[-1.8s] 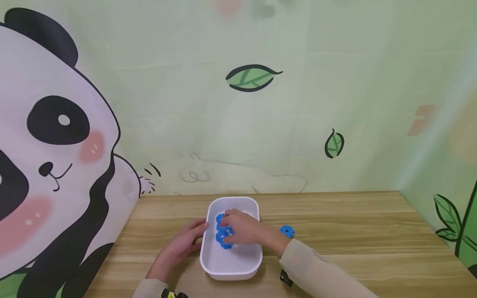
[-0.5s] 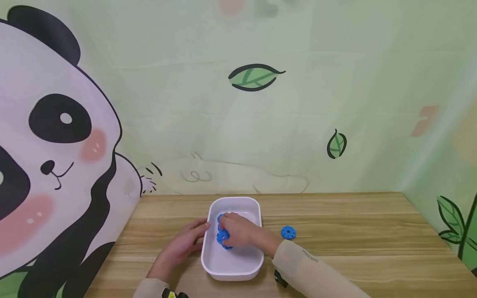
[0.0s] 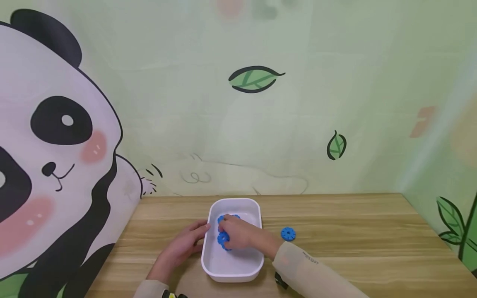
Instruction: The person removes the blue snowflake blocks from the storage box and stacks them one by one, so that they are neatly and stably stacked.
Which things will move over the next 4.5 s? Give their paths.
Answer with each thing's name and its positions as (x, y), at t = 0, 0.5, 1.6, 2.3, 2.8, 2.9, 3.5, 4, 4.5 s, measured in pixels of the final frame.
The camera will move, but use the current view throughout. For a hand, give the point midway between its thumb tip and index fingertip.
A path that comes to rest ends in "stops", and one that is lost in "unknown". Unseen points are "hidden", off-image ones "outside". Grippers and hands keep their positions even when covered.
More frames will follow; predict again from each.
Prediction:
blue snowflake block: (224, 238) (223, 238) (270, 220) (288, 232) stops
right hand: (221, 232) (221, 232) (264, 216) (281, 225) stops

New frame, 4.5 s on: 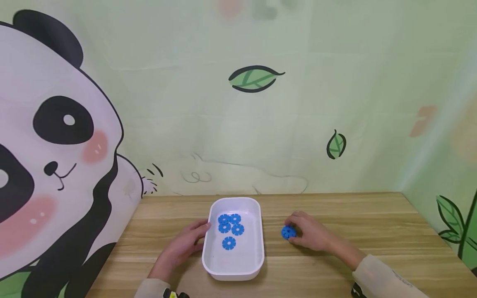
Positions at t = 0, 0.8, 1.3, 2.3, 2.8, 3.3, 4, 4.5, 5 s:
blue snowflake block: (229, 243) (229, 243) (229, 243) (228, 243) (229, 245) (230, 245) (228, 239) (246, 221) (274, 218)
right hand: (281, 225) (229, 226) (223, 234) (225, 237) (227, 238) (227, 237) (224, 232) (240, 218) (267, 214)

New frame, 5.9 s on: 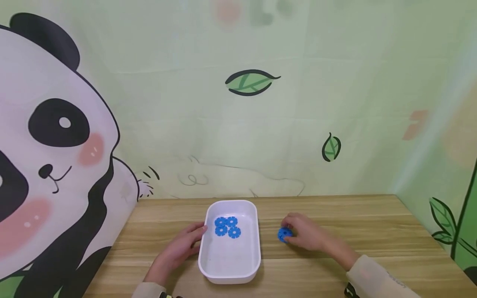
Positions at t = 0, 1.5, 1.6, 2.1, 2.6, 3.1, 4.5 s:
right hand: (276, 227) (274, 224) (271, 221) (238, 218) (229, 223) (230, 226) (232, 228)

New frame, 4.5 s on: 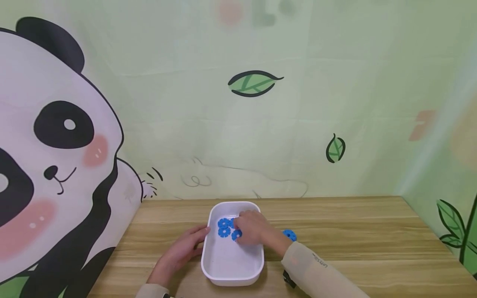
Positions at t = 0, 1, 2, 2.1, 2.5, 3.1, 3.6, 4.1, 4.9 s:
blue snowflake block: (237, 235) (237, 236) (238, 233) (238, 233) (237, 232) (242, 221) (276, 221) (289, 233) (288, 235)
right hand: (235, 230) (234, 231) (233, 227) (233, 228) (232, 227) (235, 217) (268, 217) (280, 227) (280, 230)

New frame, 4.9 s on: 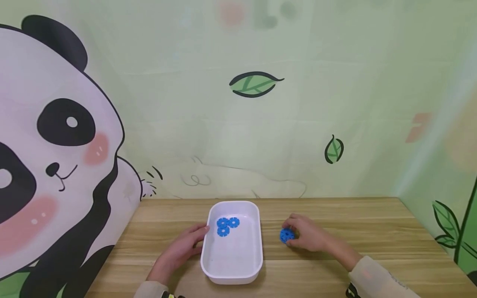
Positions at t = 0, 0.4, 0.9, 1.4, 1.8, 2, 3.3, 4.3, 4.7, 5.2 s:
blue snowflake block: (223, 223) (223, 223) (223, 223) (223, 223) (223, 223) (223, 222) (223, 228) (224, 231) (233, 220) (268, 210)
right hand: (278, 229) (278, 229) (265, 218) (226, 220) (220, 218) (220, 215) (221, 222) (220, 226) (229, 216) (261, 207)

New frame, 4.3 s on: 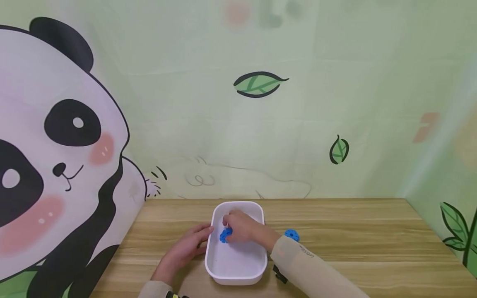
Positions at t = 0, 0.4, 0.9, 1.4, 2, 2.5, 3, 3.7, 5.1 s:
blue snowflake block: (227, 232) (237, 221) (272, 211) (290, 228) (291, 234) stops
right hand: (224, 226) (232, 216) (265, 207) (281, 222) (283, 229) (282, 228) (280, 222) (241, 212) (235, 219)

